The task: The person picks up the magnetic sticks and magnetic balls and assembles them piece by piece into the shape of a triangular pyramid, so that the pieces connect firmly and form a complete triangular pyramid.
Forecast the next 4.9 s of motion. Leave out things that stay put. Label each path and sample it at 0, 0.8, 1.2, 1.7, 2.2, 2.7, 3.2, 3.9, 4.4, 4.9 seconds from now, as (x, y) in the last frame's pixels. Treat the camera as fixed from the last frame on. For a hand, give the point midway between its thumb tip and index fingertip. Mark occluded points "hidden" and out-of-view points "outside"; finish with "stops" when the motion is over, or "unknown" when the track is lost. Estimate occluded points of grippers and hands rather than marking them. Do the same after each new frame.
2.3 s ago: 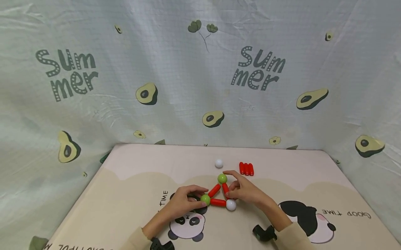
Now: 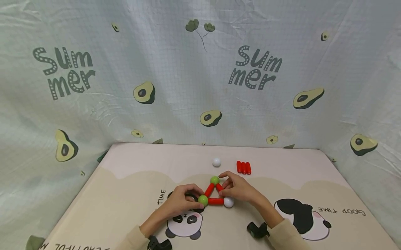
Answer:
red magnetic stick: (248, 168) (248, 168) (248, 168) (248, 168) (249, 168) (250, 167) (243, 173) (230, 189) (227, 190) (223, 190)
right hand: (217, 185) (243, 161) (246, 164) (245, 166) (246, 166) (246, 165) (239, 171) (227, 187) (223, 187) (219, 188)

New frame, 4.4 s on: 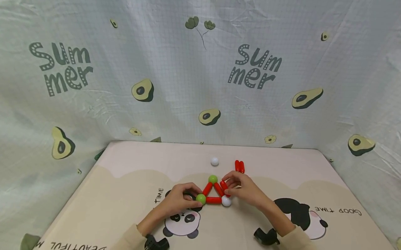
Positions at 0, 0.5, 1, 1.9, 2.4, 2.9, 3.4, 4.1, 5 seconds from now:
right hand: (221, 186) (217, 187) (218, 189) (216, 191) (218, 189) (233, 171) (241, 163) stops

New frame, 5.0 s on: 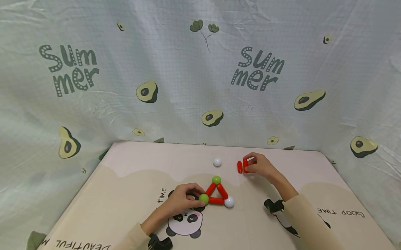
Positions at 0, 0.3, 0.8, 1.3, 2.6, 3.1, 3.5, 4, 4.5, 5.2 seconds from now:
red magnetic stick: (246, 165) (238, 166) (223, 170) (218, 172) (216, 179) stops
right hand: (241, 164) (234, 164) (220, 168) (215, 170) (213, 179) (216, 176) (230, 164) (237, 163) (236, 165) (233, 166)

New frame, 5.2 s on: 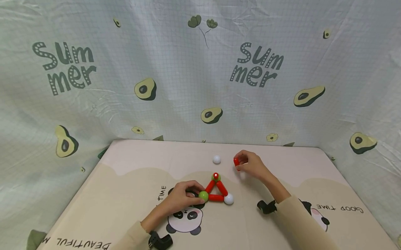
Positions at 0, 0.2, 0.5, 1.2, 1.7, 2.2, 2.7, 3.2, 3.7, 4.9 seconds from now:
red magnetic stick: (237, 162) (235, 164) (233, 167) (214, 183) (208, 188) stops
right hand: (233, 163) (232, 164) (229, 166) (211, 182) (206, 187) (206, 186) (208, 184) (214, 174) (216, 163) (213, 160)

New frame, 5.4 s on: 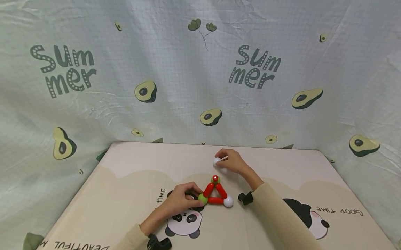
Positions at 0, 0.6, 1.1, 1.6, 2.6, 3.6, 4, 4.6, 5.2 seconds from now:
white magnetic ball: (217, 161) (222, 162) (224, 169) (219, 174) (217, 179) (216, 178) (217, 179) (219, 181) (220, 178)
right hand: (214, 161) (217, 163) (220, 169) (215, 174) (212, 178) (216, 181) stops

